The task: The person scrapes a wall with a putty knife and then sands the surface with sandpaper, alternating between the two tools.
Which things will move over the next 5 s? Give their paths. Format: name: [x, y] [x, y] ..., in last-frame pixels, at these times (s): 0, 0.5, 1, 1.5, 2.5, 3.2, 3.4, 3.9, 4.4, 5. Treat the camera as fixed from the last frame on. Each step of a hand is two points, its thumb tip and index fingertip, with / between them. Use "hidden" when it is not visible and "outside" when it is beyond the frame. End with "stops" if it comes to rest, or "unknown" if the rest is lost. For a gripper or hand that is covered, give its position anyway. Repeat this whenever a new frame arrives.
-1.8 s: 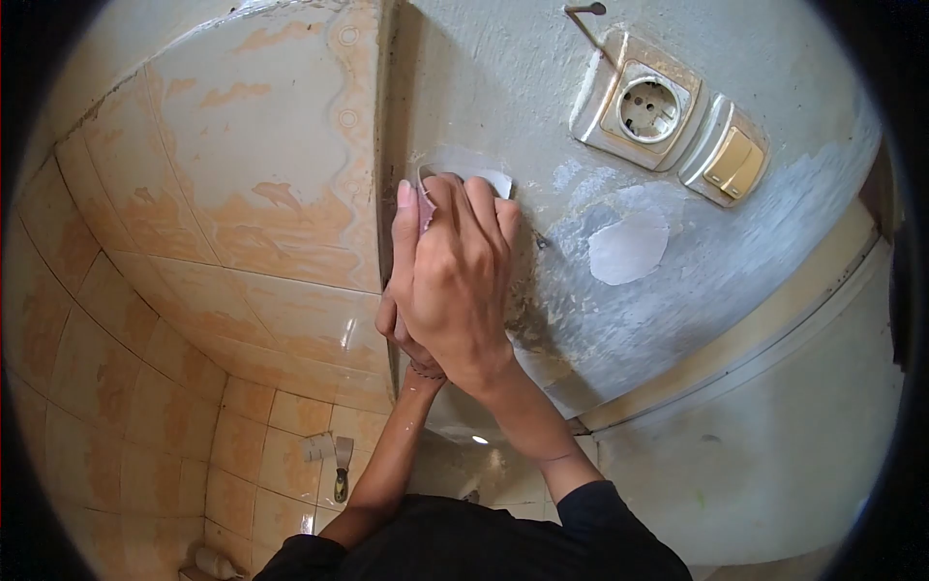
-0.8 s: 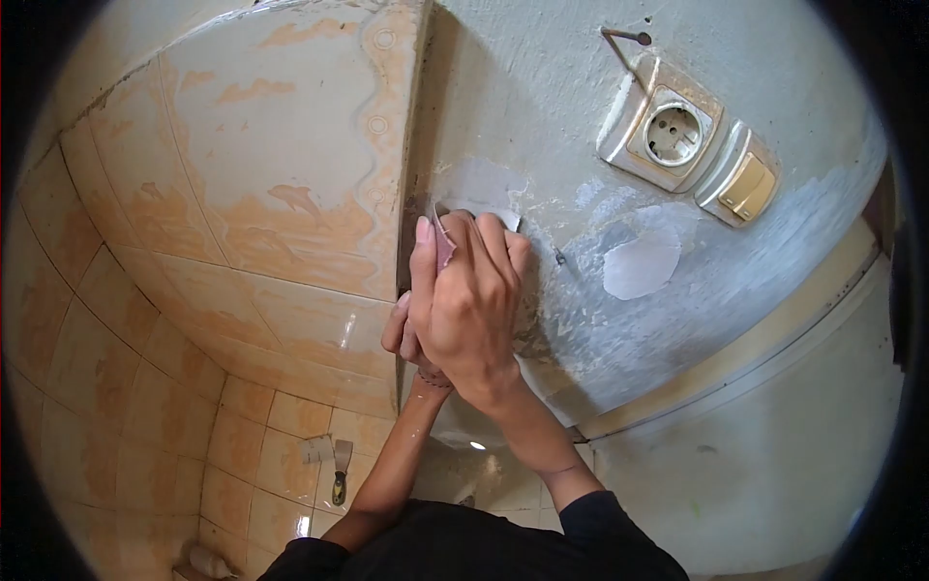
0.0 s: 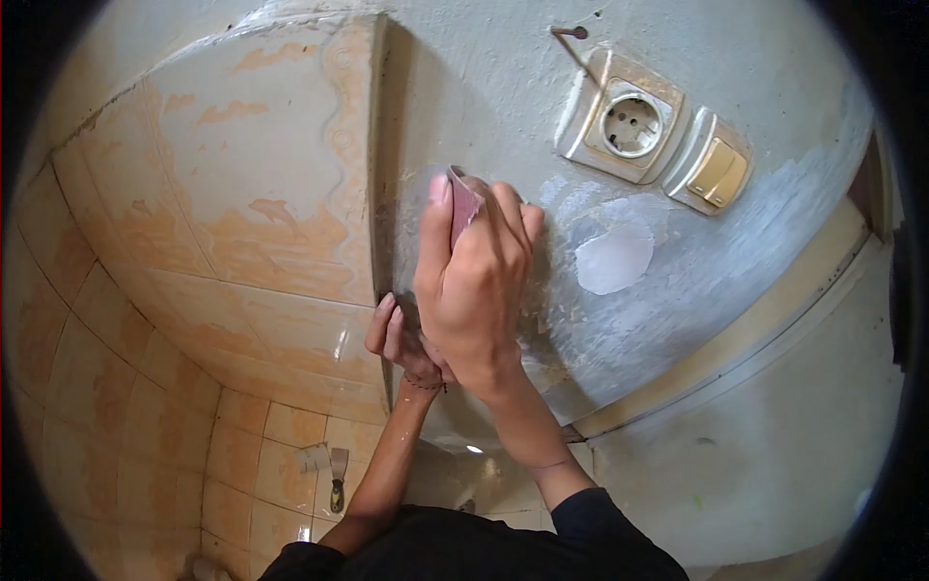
folded maroon sandpaper: [464, 206] [567, 357] [583, 253] [561, 270] [657, 309] [673, 286] [708, 266] [704, 250] [723, 298] [676, 349]
left hand: [448, 318]/[400, 311] [445, 359]/[397, 308] [444, 359]/[400, 307] [444, 357]/[402, 310] [578, 345]/[564, 302] [575, 350]/[563, 307] [579, 348]/[566, 306] [576, 351]/[570, 308] [582, 358]/[582, 315] [616, 365]/[622, 327]
right hand: [426, 198]/[429, 209] [542, 326]/[543, 326] [573, 232]/[560, 253] [546, 257]/[537, 281] [659, 292]/[655, 305] [674, 267]/[671, 279] [692, 250]/[686, 264] [685, 236]/[674, 248] [714, 278]/[700, 290] [677, 338]/[669, 346]

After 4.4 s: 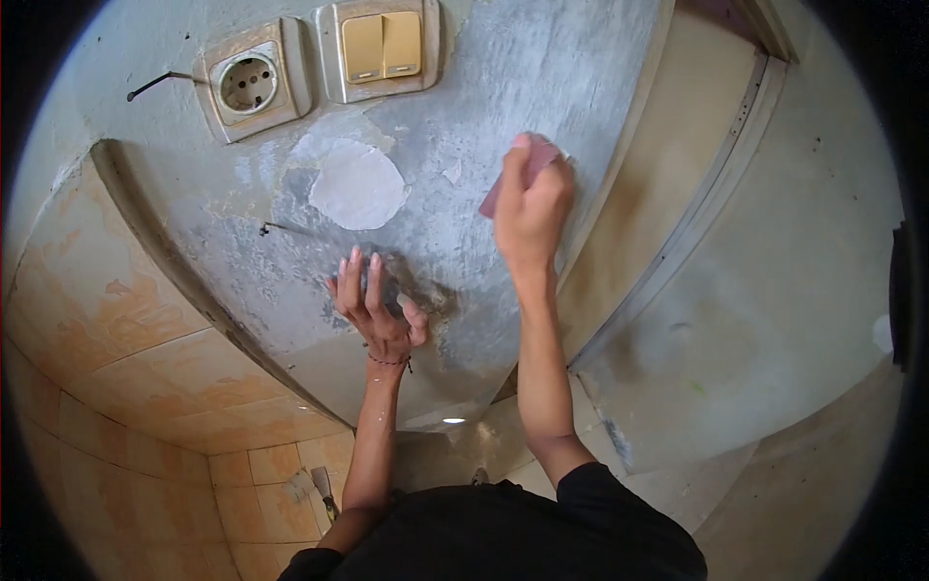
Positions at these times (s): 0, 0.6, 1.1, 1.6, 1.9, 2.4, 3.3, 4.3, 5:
folded maroon sandpaper: [530, 164] [537, 245] [504, 282] [525, 292] [535, 289] [488, 280] [488, 283] [480, 303] [501, 311]
left hand: [407, 297]/[375, 256] [462, 289]/[440, 248] [461, 290]/[434, 250] [466, 288]/[437, 250] [464, 292]/[436, 252] [460, 308]/[436, 257] [466, 307]/[442, 255] [450, 319]/[440, 274] [448, 326]/[441, 276]
right hand: [501, 148]/[497, 170] [529, 234]/[528, 245] [500, 272]/[503, 285] [519, 285]/[518, 291] [540, 278]/[533, 287] [472, 289]/[478, 293] [473, 280]/[481, 288] [471, 290]/[468, 294] [496, 300]/[488, 309]

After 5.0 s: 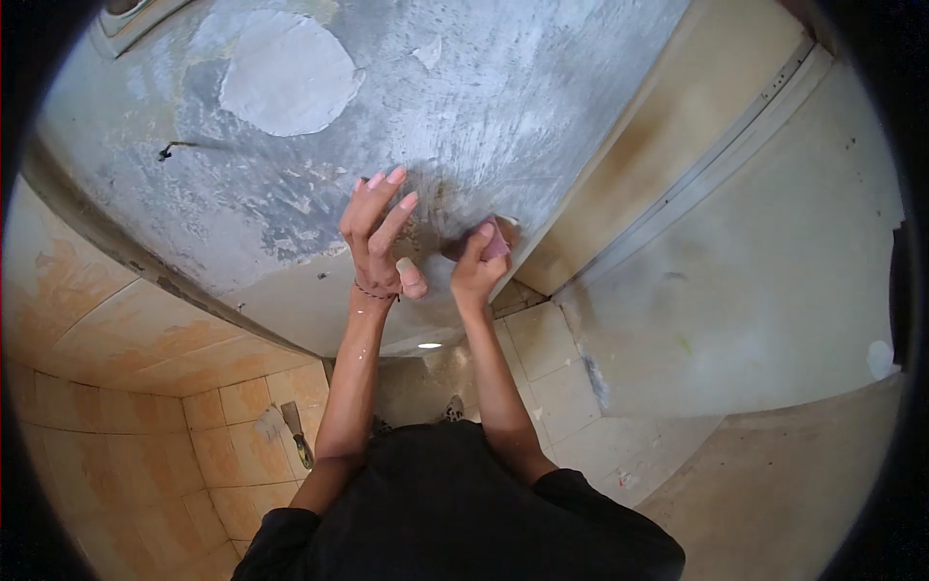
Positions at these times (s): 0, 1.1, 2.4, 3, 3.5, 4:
folded maroon sandpaper: [486, 240] [438, 249] [435, 268] [434, 271] [474, 276] [469, 273]
left hand: [413, 264]/[408, 195] [390, 284]/[386, 223] [394, 279]/[381, 228] [384, 263]/[362, 216] stops
right hand: [481, 227]/[471, 236] [444, 237]/[436, 238] [429, 260]/[424, 266] [438, 258]/[437, 263] [484, 263]/[473, 268] [470, 261]/[470, 265]

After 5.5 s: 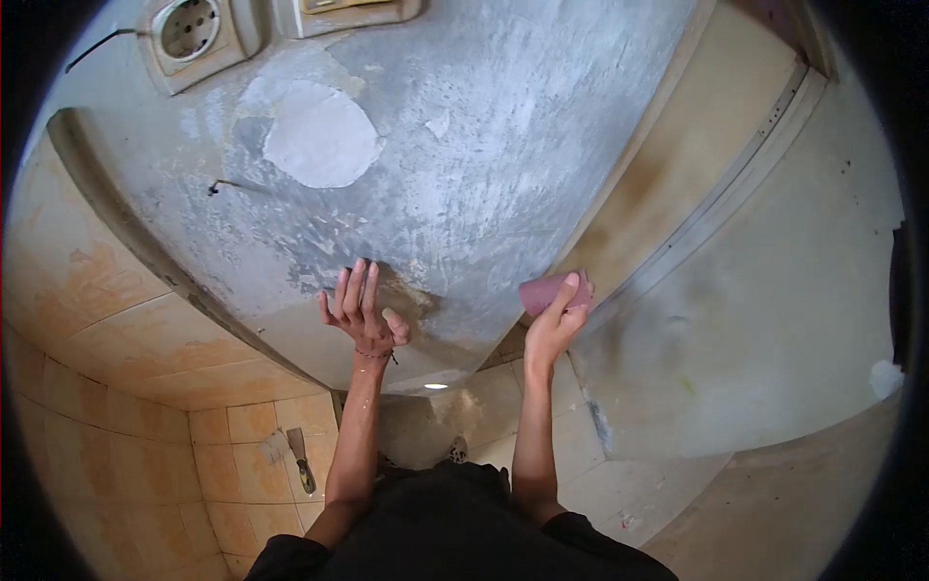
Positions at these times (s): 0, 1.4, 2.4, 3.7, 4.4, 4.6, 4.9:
folded maroon sandpaper: [553, 293] [335, 263] [351, 263] [350, 261] [547, 257] [516, 255] [353, 253]
left hand: [392, 310]/[371, 266] [292, 313]/[276, 283] [280, 306]/[240, 270] [280, 296]/[256, 241] [283, 292]/[261, 237] stops
right hand: [577, 281]/[562, 280] [312, 270]/[323, 265] [350, 261]/[357, 256] [338, 255]/[345, 257] [565, 242]/[554, 246] [534, 239]/[524, 243] [333, 248]/[342, 250]

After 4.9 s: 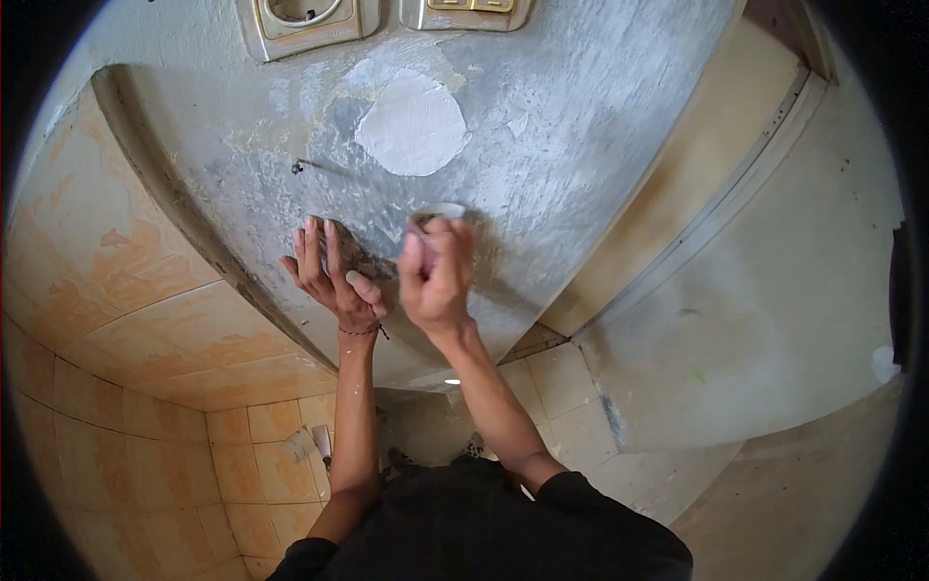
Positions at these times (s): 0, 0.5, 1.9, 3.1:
folded maroon sandpaper: [430, 240] [465, 215] [409, 206] [501, 224]
right hand: [410, 234]/[420, 236] [453, 201]/[458, 207] [396, 196]/[409, 186] [482, 212]/[483, 208]

